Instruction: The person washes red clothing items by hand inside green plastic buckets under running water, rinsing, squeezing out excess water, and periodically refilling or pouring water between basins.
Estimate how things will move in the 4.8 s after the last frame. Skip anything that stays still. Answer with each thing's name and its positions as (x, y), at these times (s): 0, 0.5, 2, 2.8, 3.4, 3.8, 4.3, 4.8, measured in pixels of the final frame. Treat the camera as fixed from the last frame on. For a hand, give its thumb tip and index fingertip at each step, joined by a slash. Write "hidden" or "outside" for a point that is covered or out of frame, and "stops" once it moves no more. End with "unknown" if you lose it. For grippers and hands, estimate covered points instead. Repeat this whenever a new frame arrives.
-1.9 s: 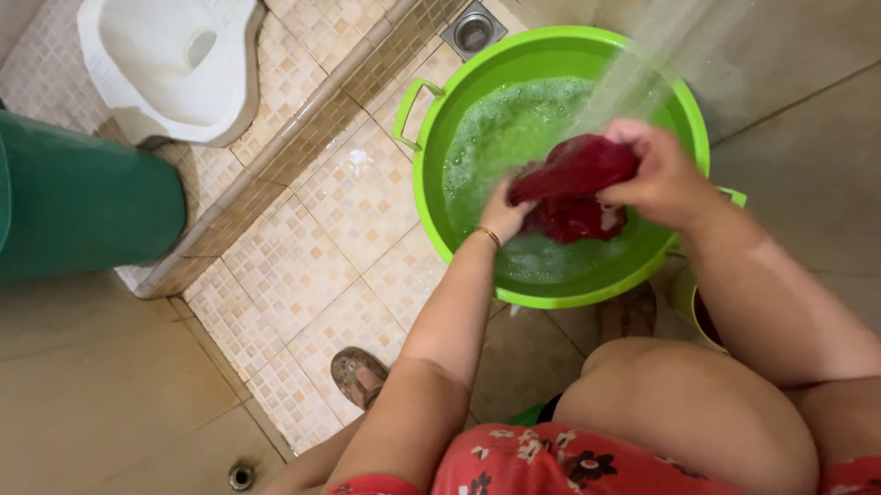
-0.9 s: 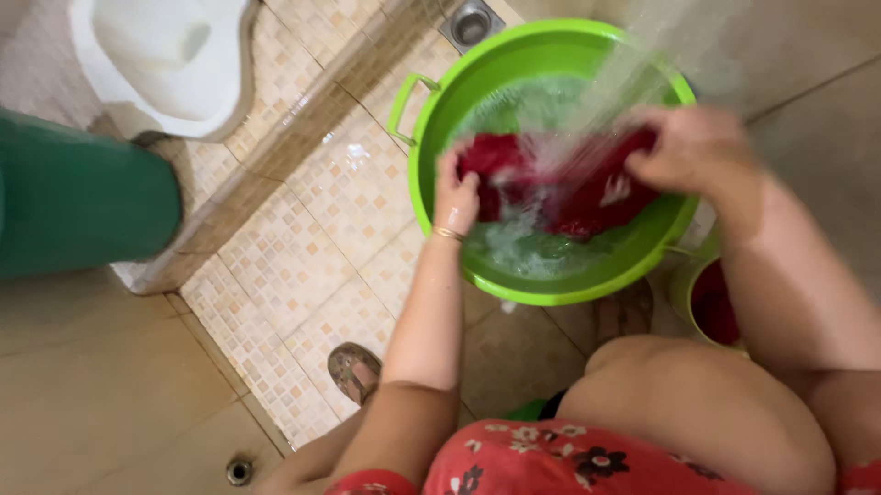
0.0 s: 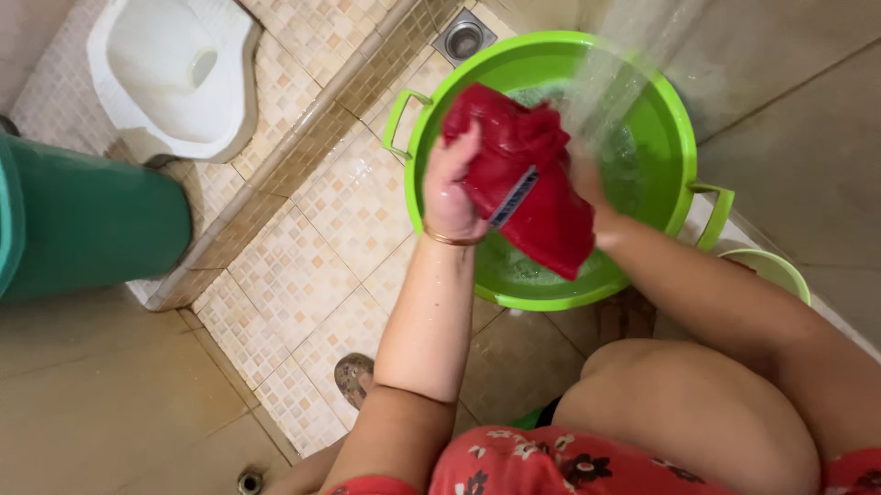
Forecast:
dark red garment: (520, 176) (521, 195) (528, 225) (576, 171) (298, 205) (278, 205) (246, 206) (248, 227)
green two-handled basin: (551, 169) (551, 169) (551, 169) (551, 169) (567, 133) (564, 142) (534, 155) (480, 154)
left hand: (471, 132)/(484, 102) (491, 198)/(487, 183) (487, 238)/(491, 201) (448, 179)/(459, 113) (183, 181)/(213, 125) (180, 199)/(201, 151) (177, 204)/(188, 160) (189, 222)/(193, 177)
right hand: (542, 174)/(551, 135) (548, 202)/(535, 174) (557, 213)/(540, 193) (737, 141)/(682, 98) (677, 117)/(715, 96) (678, 127)/(685, 115) (648, 142)/(642, 130) (571, 125)/(566, 109)

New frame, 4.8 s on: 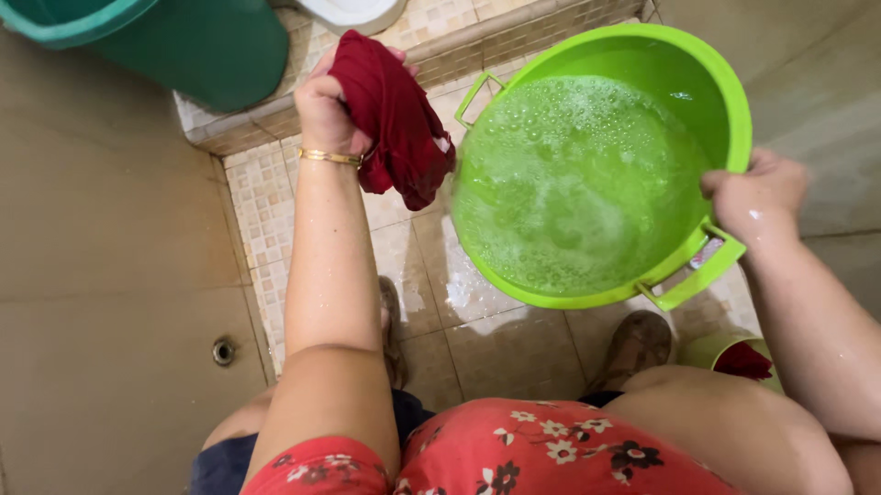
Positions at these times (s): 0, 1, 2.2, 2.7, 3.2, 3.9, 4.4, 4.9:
dark red garment: (392, 118) (394, 121) (439, 132) (459, 136) (453, 138) (488, 143) (516, 169) (538, 208)
green two-handled basin: (602, 165) (519, 158) (654, 163) (664, 185) (675, 190) (675, 199) (715, 224) (715, 224)
left hand: (347, 83)/(374, 42) (360, 82)/(381, 38) (422, 88)/(455, 47) (437, 98)/(471, 52) (432, 103)/(464, 62) (445, 116)/(483, 65) (509, 137)/(513, 78) (531, 136)/(560, 98)
right hand: (711, 179)/(713, 164) (615, 116)/(614, 94) (739, 161)/(746, 190) (778, 168)/(778, 160) (795, 226)/(796, 211) (758, 247)/(769, 258) (662, 214)/(691, 204) (563, 105)/(498, 111)

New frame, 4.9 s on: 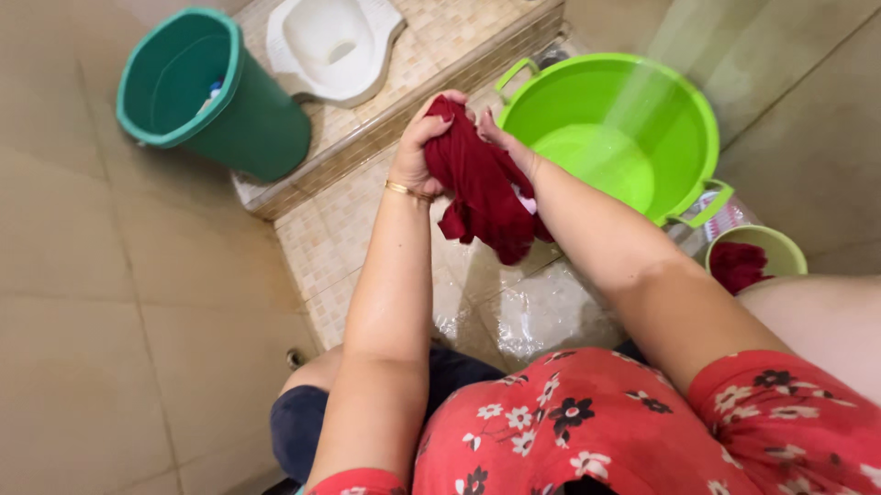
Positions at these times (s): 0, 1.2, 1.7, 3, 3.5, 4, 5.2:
dark red garment: (482, 182) (500, 246) (511, 232) (487, 184) (481, 192) (472, 195) (462, 163)
left hand: (445, 118)/(460, 92) (416, 158)/(470, 163) (441, 151)/(503, 107) (472, 210)/(496, 170) (485, 209)/(496, 177) (449, 185)/(480, 154) (457, 185)/(480, 160)
right hand: (481, 107)/(442, 127) (490, 232)/(476, 229) (527, 217)/(490, 232) (473, 203)/(489, 171) (519, 142)/(499, 151) (503, 190)/(467, 205) (469, 220)/(480, 181)

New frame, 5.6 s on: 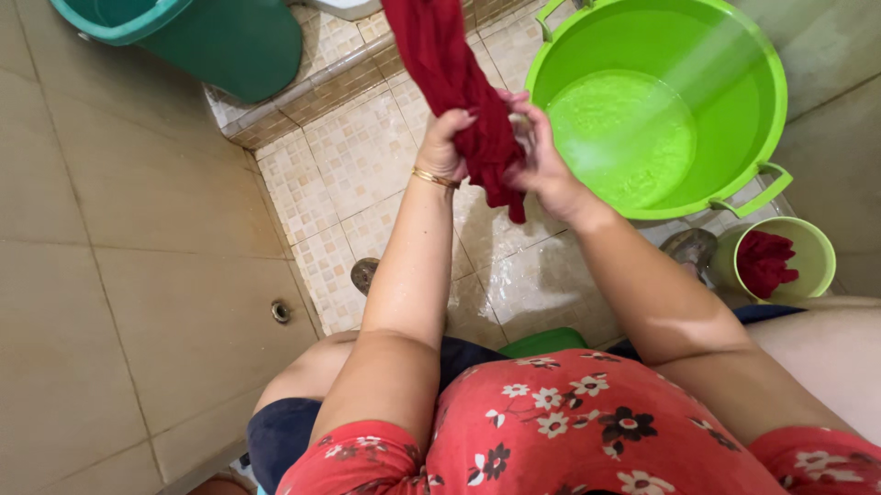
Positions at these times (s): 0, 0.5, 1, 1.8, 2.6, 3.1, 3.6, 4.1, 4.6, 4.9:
dark red garment: (454, 89) (484, 125) (467, 99) (475, 93) (516, 85) (506, 80) (608, 112) (643, 121) (637, 125) (637, 136)
left hand: (471, 116)/(504, 92) (468, 114)/(506, 102) (480, 101)/(479, 89) (506, 112)/(501, 82) (535, 134)/(521, 85) (525, 136)/(495, 91) (577, 158)/(578, 105) (580, 137)/(603, 97) (622, 81)/(646, 64) (629, 64)/(668, 41)
right hand: (497, 189)/(519, 108) (530, 141)/(456, 169) (466, 181)/(473, 167) (511, 181)/(538, 97) (488, 188)/(489, 176) (499, 184)/(510, 176) (624, 110)/(621, 73) (772, 85)/(773, 37) (722, 87)/(812, 23) (696, 99)/(678, 109)

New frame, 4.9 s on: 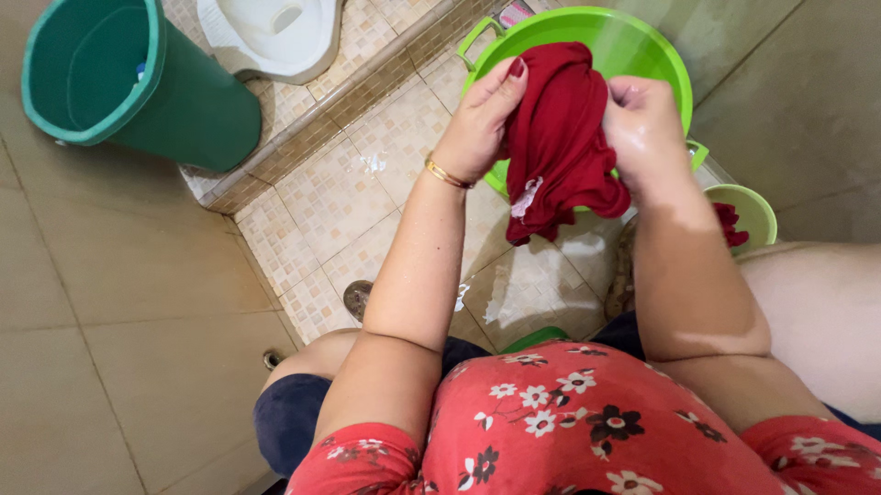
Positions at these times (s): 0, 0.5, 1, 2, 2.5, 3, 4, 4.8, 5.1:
dark red garment: (560, 138) (559, 110) (597, 97) (495, 162) stops
dark red garment: (727, 224) (727, 224) (727, 224) (727, 224) (701, 213) (724, 216) (803, 162) outside (538, 123)
small light green dipper: (739, 220) (739, 220) (739, 220) (739, 220) (739, 220) (712, 208) (670, 203) stops
left hand: (520, 74)/(549, 51) (509, 62)/(515, 57) (442, 42)/(449, 25) (558, 190)/(556, 183) (594, 202)/(596, 197) (593, 199)/(594, 194) (547, 194)/(550, 185) (492, 88)/(489, 91) (438, 50)/(445, 44)
right hand: (590, 96)/(581, 107) (634, 89)/(635, 52) (730, 50)/outside (744, 198)/(753, 195) (680, 249)/(713, 214) (729, 239)/(739, 222) (815, 168)/(831, 140) (773, 38)/outside (573, 150)/(571, 128)

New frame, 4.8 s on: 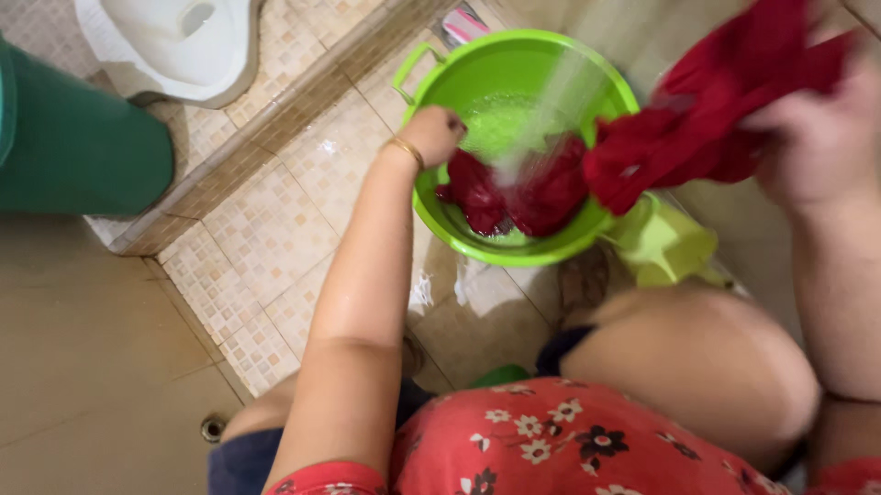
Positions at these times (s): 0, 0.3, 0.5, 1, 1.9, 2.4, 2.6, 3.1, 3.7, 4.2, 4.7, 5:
dark red garment: (716, 110) (528, 199) (519, 186) (539, 198) (527, 195) (490, 188) (512, 210) (535, 239) hidden hidden hidden hidden
pink and white scrub brush: (465, 26) (465, 26) (465, 26) (476, 87) (363, 133) (290, 234) (270, 287) (240, 422) outside outside outside outside
left hand: (463, 131)/(460, 132) (401, 84)/(409, 76) (426, 80)/(436, 78) (487, 117)/(508, 98) (380, 157)/(370, 126) (314, 245)/(300, 212) (296, 291)/(274, 265) (275, 398)/(239, 389) outside outside outside outside
right hand: (766, 122)/(772, 73) (550, 194)/(547, 170) (538, 222)/(521, 184) (548, 225)/(552, 188) (551, 219)/(531, 186) (538, 245)/(518, 227) (523, 231)/(516, 214) (417, 203)/(418, 191) outside (320, 465)/(311, 459) (329, 449)/(320, 441) (329, 452)/(316, 444)

